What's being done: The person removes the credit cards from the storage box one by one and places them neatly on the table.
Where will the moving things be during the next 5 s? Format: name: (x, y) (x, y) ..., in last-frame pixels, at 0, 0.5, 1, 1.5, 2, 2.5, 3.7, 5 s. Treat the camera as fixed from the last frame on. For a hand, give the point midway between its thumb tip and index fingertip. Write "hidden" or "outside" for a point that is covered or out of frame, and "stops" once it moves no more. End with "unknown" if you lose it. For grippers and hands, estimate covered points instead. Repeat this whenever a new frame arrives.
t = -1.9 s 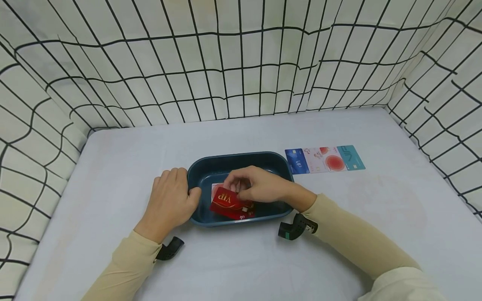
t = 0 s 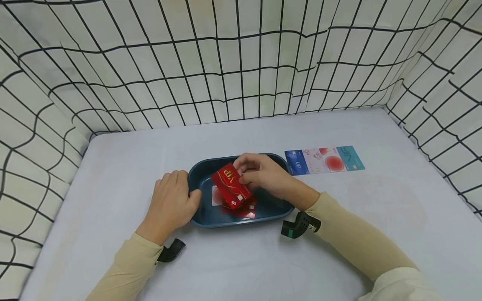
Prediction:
red VIP card: (231, 186) (240, 179) (256, 173) (277, 163) (301, 153) (318, 147) (353, 138) (367, 147)
right hand: (227, 173) (236, 166) (253, 160) (274, 151) (298, 141) (315, 135) (351, 127) (365, 136)

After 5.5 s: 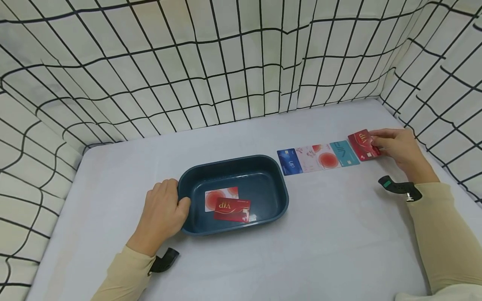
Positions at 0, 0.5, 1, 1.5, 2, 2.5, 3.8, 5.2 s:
right hand: (359, 134) (359, 138) (359, 140) (361, 137) (362, 137) (356, 134) (303, 144) (247, 180)

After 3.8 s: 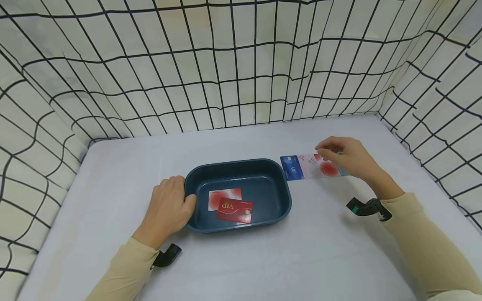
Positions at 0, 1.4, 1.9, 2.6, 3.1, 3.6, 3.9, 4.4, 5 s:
right hand: (307, 151) (254, 182) (240, 191) (227, 197) (222, 201) (221, 206) (222, 205) (222, 208) (222, 209)

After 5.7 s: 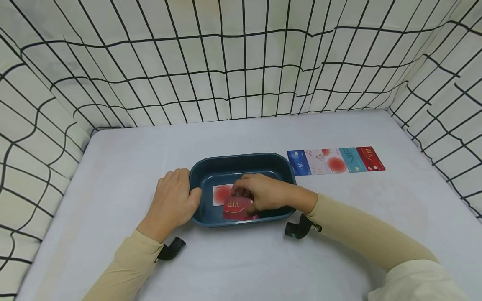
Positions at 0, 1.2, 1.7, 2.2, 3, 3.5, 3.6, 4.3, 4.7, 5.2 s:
red VIP card: (241, 208) (244, 210) (245, 210) (247, 210) (248, 202) (256, 198) (259, 194) (293, 179) (304, 175) (316, 172)
right hand: (229, 204) (230, 198) (231, 199) (233, 200) (236, 188) (246, 182) (250, 180) (286, 166) (299, 162) (310, 160)

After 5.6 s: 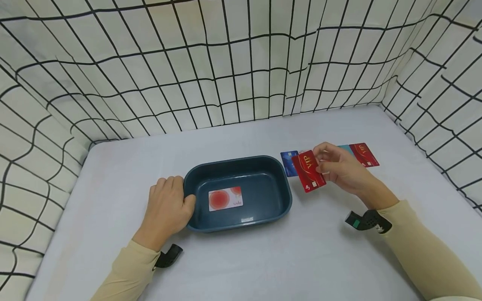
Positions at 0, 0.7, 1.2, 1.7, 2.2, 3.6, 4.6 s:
red VIP card: (309, 171) (308, 174) (308, 181) (307, 182) (306, 185) (306, 187) (286, 196)
right hand: (303, 159) (304, 166) (301, 172) (300, 174) (298, 177) (299, 178) (296, 173)

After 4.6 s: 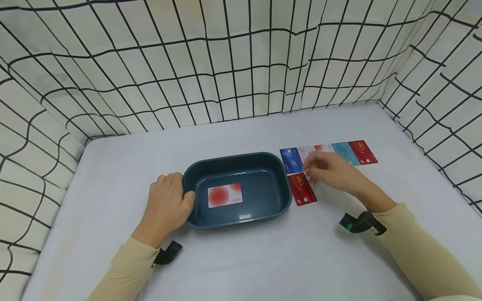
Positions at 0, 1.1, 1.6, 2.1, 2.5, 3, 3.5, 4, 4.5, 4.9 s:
right hand: (296, 171) (261, 160) (239, 159) (224, 166) (217, 174) (212, 182) (212, 191) (213, 196) stops

